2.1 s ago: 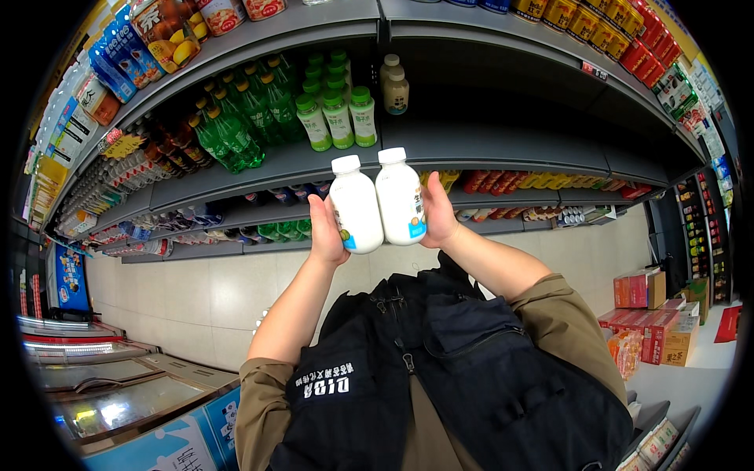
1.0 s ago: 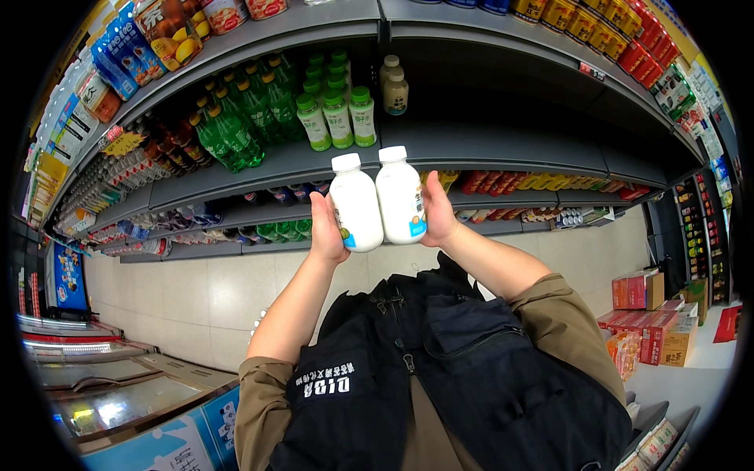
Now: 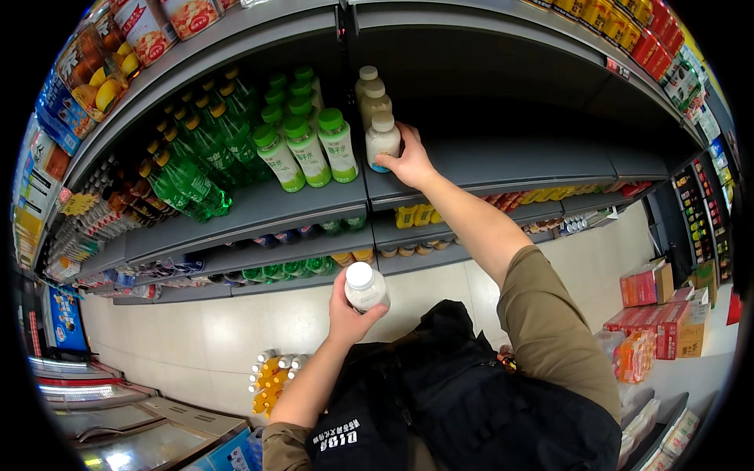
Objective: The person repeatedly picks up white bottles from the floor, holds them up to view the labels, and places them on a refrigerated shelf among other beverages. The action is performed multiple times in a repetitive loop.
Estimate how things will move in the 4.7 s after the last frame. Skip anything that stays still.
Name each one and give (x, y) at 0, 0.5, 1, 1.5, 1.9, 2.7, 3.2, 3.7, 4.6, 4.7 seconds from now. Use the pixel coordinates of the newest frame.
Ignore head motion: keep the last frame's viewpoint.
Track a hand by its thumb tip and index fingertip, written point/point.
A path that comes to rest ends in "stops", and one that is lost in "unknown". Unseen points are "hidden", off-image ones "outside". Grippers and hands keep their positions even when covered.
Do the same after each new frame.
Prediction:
white coconut drink bottle: (365, 290) (371, 291) (376, 291) (392, 251) (456, 131) (428, 139) (428, 154) (436, 154) stops
left hand: (385, 307)/(355, 266) (389, 310)/(361, 269) (394, 309)/(366, 269) (411, 274)/(376, 230) (394, 297)/(388, 280) (352, 410)/(349, 413) (339, 410)/(334, 412) (320, 392)/(296, 390) (274, 378)/(251, 383) (270, 379)/(249, 385)
right hand: (378, 158)/(394, 121) (379, 149)/(396, 116) (380, 149)/(399, 117) (401, 287)/(391, 224) (449, 150)/(460, 119) (418, 155)/(433, 118) (418, 173)/(433, 134) (427, 172)/(443, 132) stops

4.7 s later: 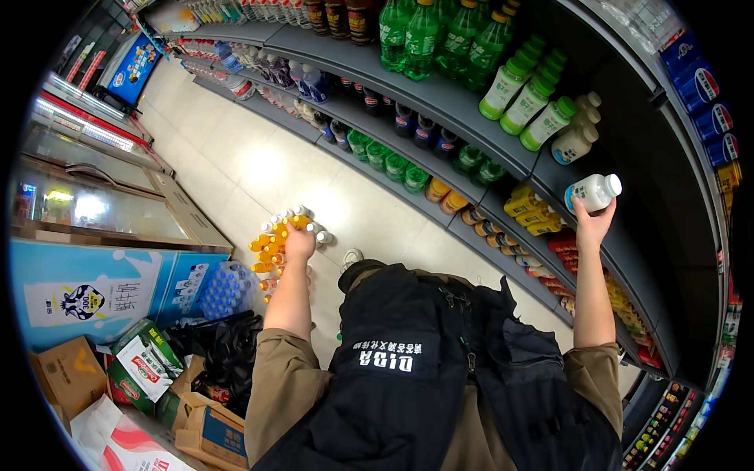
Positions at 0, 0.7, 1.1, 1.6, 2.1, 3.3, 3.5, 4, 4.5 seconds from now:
white coconut drink bottle: (591, 193) (593, 194) (591, 194) (588, 191) (591, 192) (569, 174) stops
left hand: (311, 231)/(286, 221) (303, 240)/(283, 235) (343, 269)/(338, 265) (353, 277)/(350, 276) (351, 283)/(348, 279) (348, 287)/(339, 278) (348, 286)/(340, 278) (351, 288)/(343, 285) (353, 286)/(344, 283)
right hand: (577, 199)/(607, 187) (578, 198)/(607, 186) (577, 200)/(607, 188) (574, 195)/(601, 184) (577, 197)/(606, 185) (554, 182)/(583, 171) stops

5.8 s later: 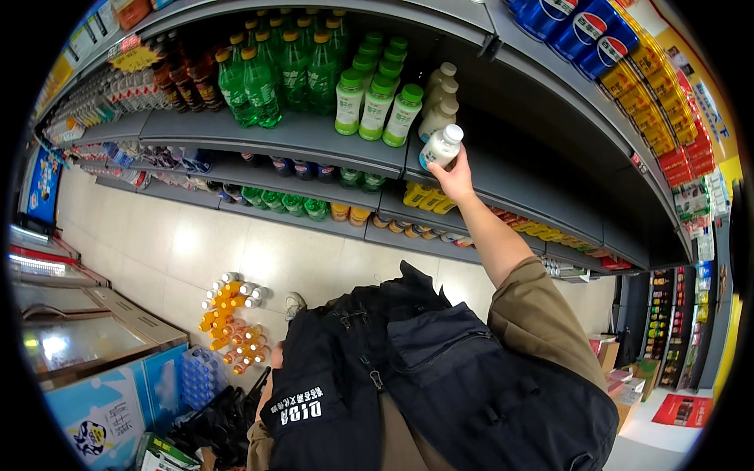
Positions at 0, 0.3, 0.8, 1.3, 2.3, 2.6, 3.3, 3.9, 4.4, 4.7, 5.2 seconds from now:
left hand: (291, 343)/(285, 342) (288, 337)/(281, 335) (279, 321)/(273, 319) (302, 238)/(303, 227) (426, 154)/(418, 130) (422, 155)/(417, 129) (408, 188)/(403, 156) (285, 304)/(274, 286) (291, 356)/(291, 356) (271, 338)/(274, 339) (262, 312)/(250, 306)
right hand: (429, 166)/(452, 138) (429, 167)/(457, 141) (429, 163)/(447, 141) (422, 179)/(442, 156) (421, 169)/(443, 147) (420, 164)/(442, 146) (418, 174)/(446, 146) (420, 167)/(442, 149) (409, 230)/(406, 208) (295, 282)/(291, 279) (266, 300)/(259, 292)

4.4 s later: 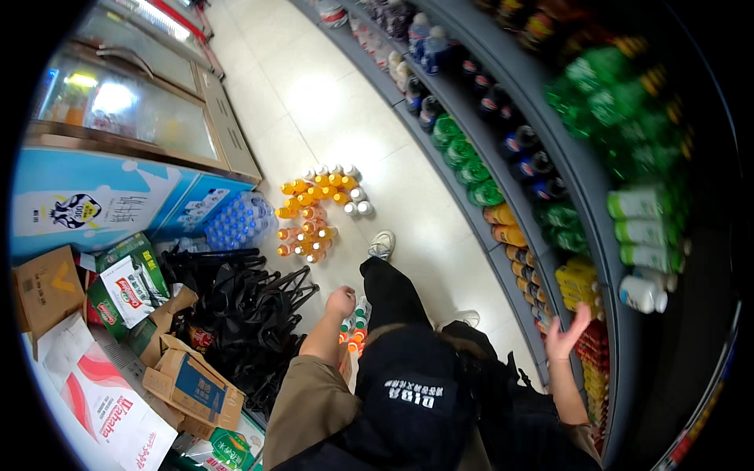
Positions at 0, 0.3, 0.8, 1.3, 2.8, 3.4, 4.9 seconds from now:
white coconut drink bottle: (351, 208) (351, 208) (351, 208) (352, 213) (543, 315) (575, 319) (594, 310)
white coconut drink bottle: (365, 208) (365, 208) (365, 208) (364, 208) (569, 343) (585, 350) (600, 339)
left hand: (353, 293)/(351, 291) (346, 258)/(346, 259) (351, 222)/(345, 206) (357, 221)/(350, 214) (564, 276)/(567, 309) (592, 313)/(589, 316) (613, 304)/(613, 296)
right hand: (561, 317)/(580, 304) (429, 248)/(428, 241) (368, 218)/(367, 205) (369, 216)/(365, 206) (595, 329)/(583, 312) (611, 341)/(597, 319) (617, 348)/(623, 315)

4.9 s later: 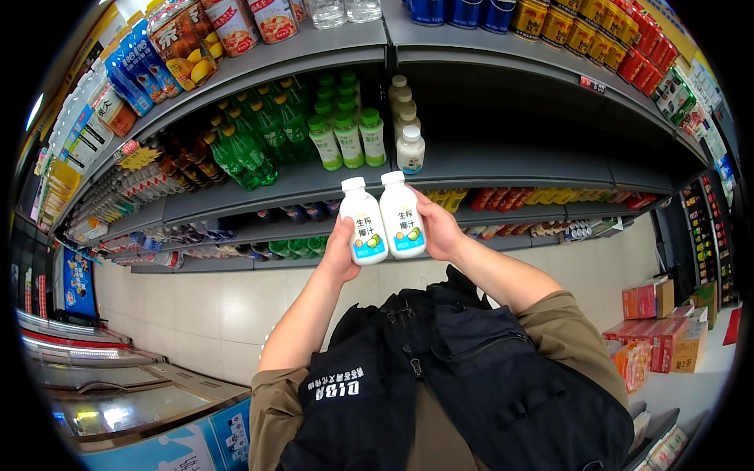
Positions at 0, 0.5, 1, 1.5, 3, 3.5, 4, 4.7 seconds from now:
white coconut drink bottle: (364, 224) (376, 220) (373, 217) (371, 215) (368, 217) (367, 217) (359, 224) (348, 234)
white coconut drink bottle: (402, 218) (413, 212) (411, 209) (409, 206) (406, 207) (404, 207) (395, 211) (383, 218)
left hand: (345, 213)/(365, 200) (350, 202)/(382, 196) unknown
right hand: (417, 201)/(398, 185) (431, 199)/(413, 187) (427, 195)/(412, 182) (427, 194)/(413, 180) (423, 193)/(407, 180) (420, 194)/(405, 180) unknown

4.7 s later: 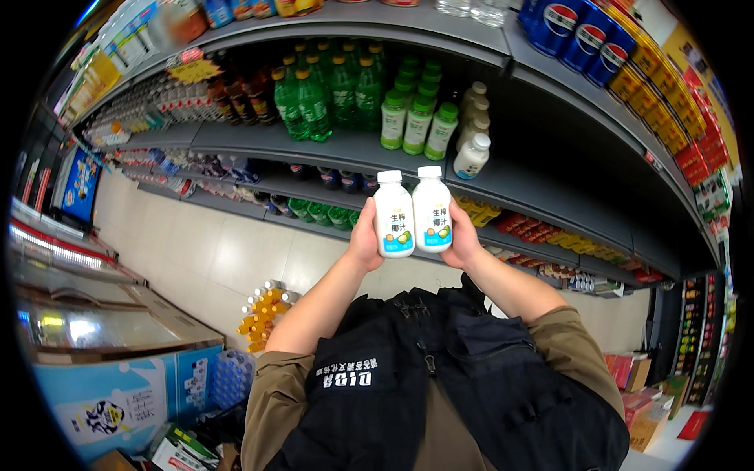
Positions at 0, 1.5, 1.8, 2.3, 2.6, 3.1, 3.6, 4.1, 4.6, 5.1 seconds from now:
white coconut drink bottle: (394, 217) (407, 211) (441, 217) (442, 219) (435, 224) (420, 219) stops
white coconut drink bottle: (432, 212) (447, 214) (478, 228) (481, 227) (474, 228) (462, 224) (461, 224) (461, 223) (460, 222) hidden
left hand: (369, 197)/(401, 194) (385, 189)/(417, 191) (424, 189)/(453, 198) (433, 209)/(451, 203) (422, 212)/(445, 206) (404, 204)/(427, 201) (395, 197)/(428, 199) (382, 188)/(424, 193) stops
right hand: (451, 199)/(430, 187) (468, 206)/(452, 189) (500, 223)/(488, 203) (493, 231)/(485, 202) (493, 226)/(474, 202) (474, 226)/(462, 203) (479, 220)/(460, 199) unknown

